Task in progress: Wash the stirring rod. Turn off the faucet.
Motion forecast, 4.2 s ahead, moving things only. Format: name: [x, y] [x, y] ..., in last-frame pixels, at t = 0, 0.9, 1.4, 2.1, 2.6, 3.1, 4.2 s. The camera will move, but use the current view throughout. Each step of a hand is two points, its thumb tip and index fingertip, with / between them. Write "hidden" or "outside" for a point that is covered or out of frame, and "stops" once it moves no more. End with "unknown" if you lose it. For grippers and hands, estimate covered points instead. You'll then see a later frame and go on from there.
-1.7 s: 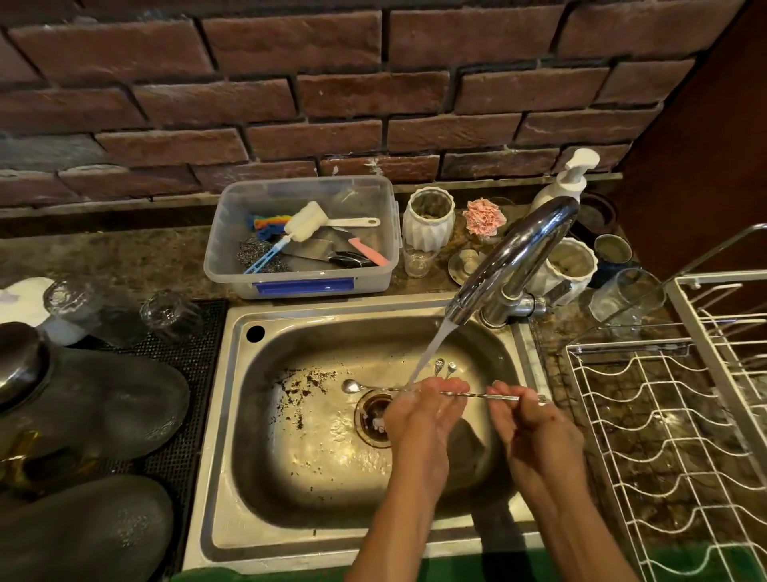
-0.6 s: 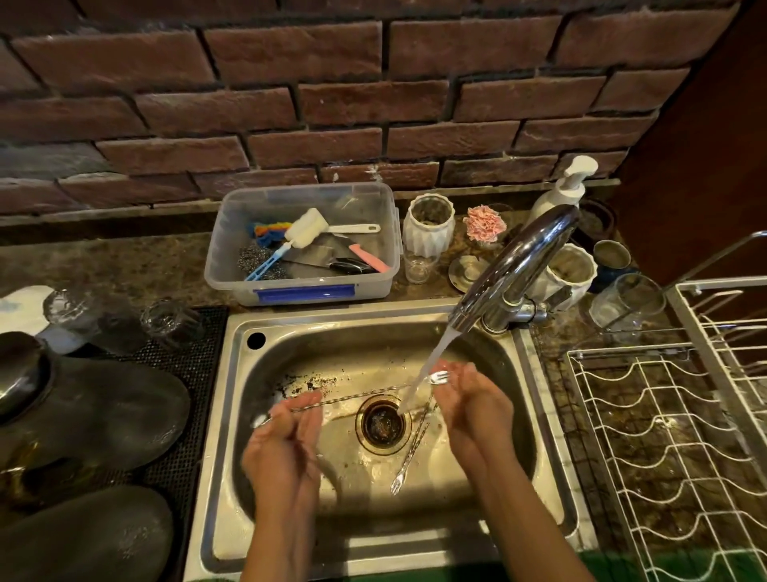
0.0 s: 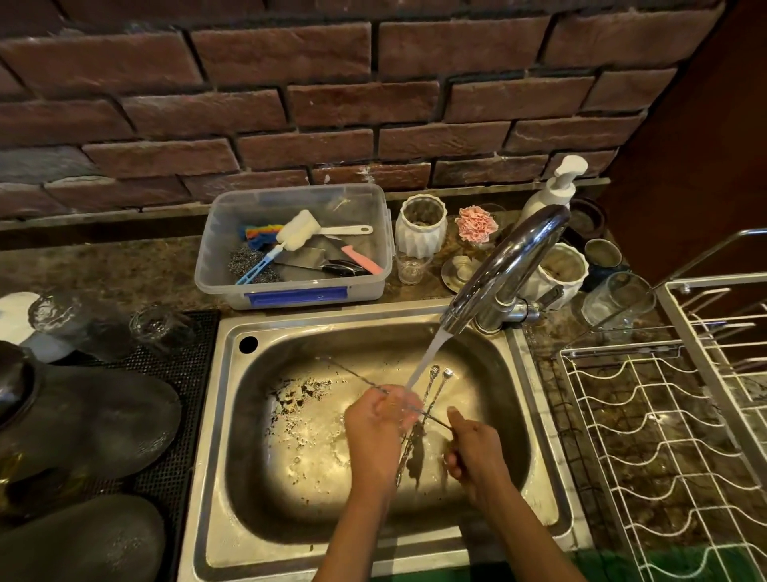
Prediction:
twisted metal stirring rod: [395, 398] [419, 429] [432, 434] stops
left hand: [398, 389]/[415, 395] [408, 427]/[415, 429] [380, 454]/[385, 454] [364, 518]/[363, 505] [401, 575]/[373, 520] [401, 575]/[375, 522] [401, 581]/[372, 532]
right hand: [450, 413]/[446, 436] [433, 443]/[422, 442] [430, 437]/[430, 439] [461, 452]/[454, 451] [487, 450]/[479, 454] [562, 300]/[527, 310] [554, 286]/[522, 289]

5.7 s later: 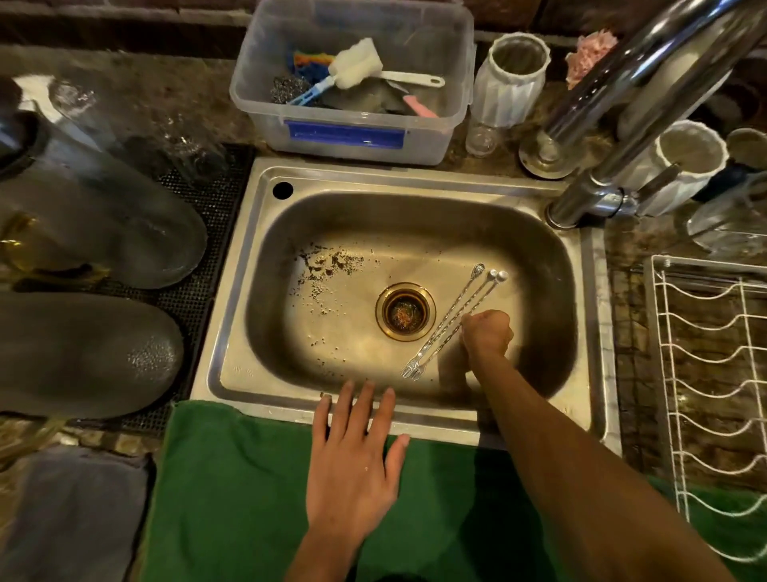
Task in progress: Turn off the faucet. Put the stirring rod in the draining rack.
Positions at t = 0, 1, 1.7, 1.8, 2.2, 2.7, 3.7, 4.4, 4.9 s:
twisted metal stirring rod: [458, 326] [491, 330] outside hidden outside outside outside stops
left hand: [400, 431]/[384, 394] [401, 434]/[384, 398] [568, 509]/[540, 448] [573, 509]/[550, 444] [566, 505]/[549, 438] [567, 505]/[545, 439] [561, 506]/[540, 443] [542, 486]/[527, 431] [540, 486]/[525, 438]
right hand: [471, 316]/[472, 320] [501, 317]/[505, 317] outside outside outside outside outside [466, 305]/[472, 302] [472, 300]/[479, 293]

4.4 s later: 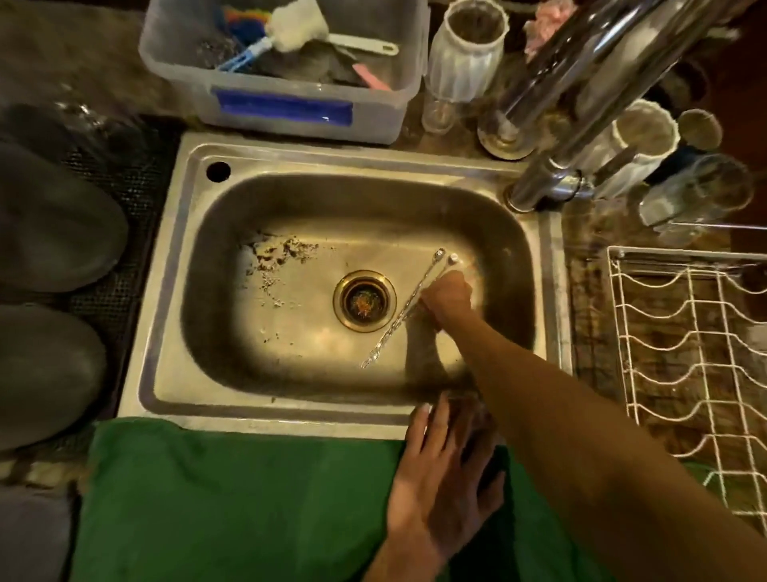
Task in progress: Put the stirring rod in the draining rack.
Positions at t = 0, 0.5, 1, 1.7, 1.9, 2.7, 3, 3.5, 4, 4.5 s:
twisted metal stirring rod: [412, 306] [420, 306] [478, 341] outside outside outside outside stops
twisted metal stirring rod with fork end: [405, 304] [405, 304] [405, 304] [405, 304] [405, 304] [405, 304] [405, 304] [398, 313] [410, 306] [453, 287]
left hand: [503, 475]/[488, 420] [501, 475]/[487, 427] [503, 482]/[491, 429] [526, 477]/[477, 438] [522, 472]/[474, 438] [520, 474]/[478, 428] [508, 473]/[478, 426] [498, 486]/[488, 425] [503, 488]/[489, 426] [498, 464]/[496, 407]
right hand: [428, 291]/[433, 288] [433, 286]/[441, 278] [504, 263]/[514, 263] outside outside outside outside [423, 276]/[427, 275] [417, 289]/[421, 288] [456, 270]/[467, 256]

